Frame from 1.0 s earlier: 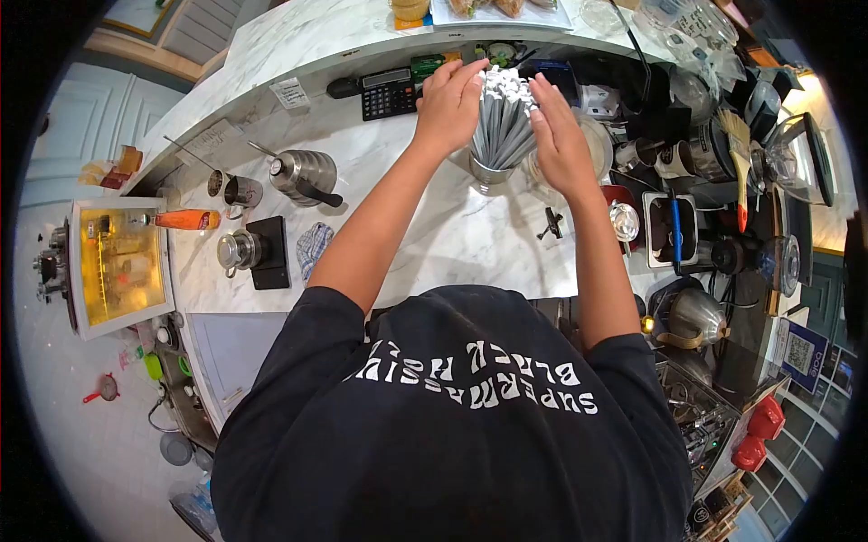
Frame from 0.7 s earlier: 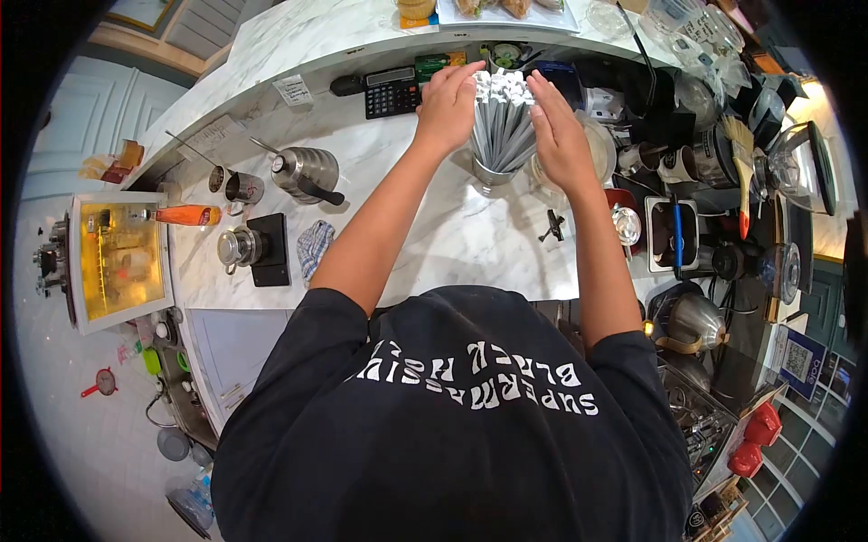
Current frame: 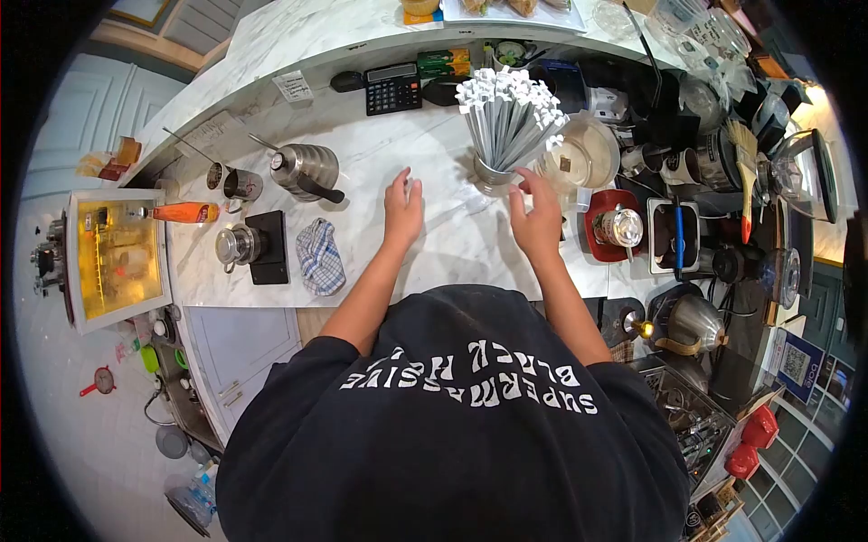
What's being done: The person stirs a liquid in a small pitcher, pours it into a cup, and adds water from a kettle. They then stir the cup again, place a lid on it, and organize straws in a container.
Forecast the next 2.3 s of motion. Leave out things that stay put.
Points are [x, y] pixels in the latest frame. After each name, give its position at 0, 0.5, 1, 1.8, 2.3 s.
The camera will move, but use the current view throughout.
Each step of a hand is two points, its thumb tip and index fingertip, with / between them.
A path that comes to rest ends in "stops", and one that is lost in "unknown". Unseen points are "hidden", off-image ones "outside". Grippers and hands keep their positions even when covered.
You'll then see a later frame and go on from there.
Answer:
bunch of paper-wrapped straws: [507, 118] [502, 122] [506, 106] [490, 75] [488, 69]
metal straw holder cup: [495, 178] [484, 179] [484, 169] [470, 125] [471, 123]
left hand: [417, 183]/[407, 169] [421, 220]/[405, 199] stops
right hand: [516, 188]/[520, 174] [494, 184]/[503, 178] [497, 173]/[506, 165] [486, 130]/[495, 124] [492, 129]/[496, 115]

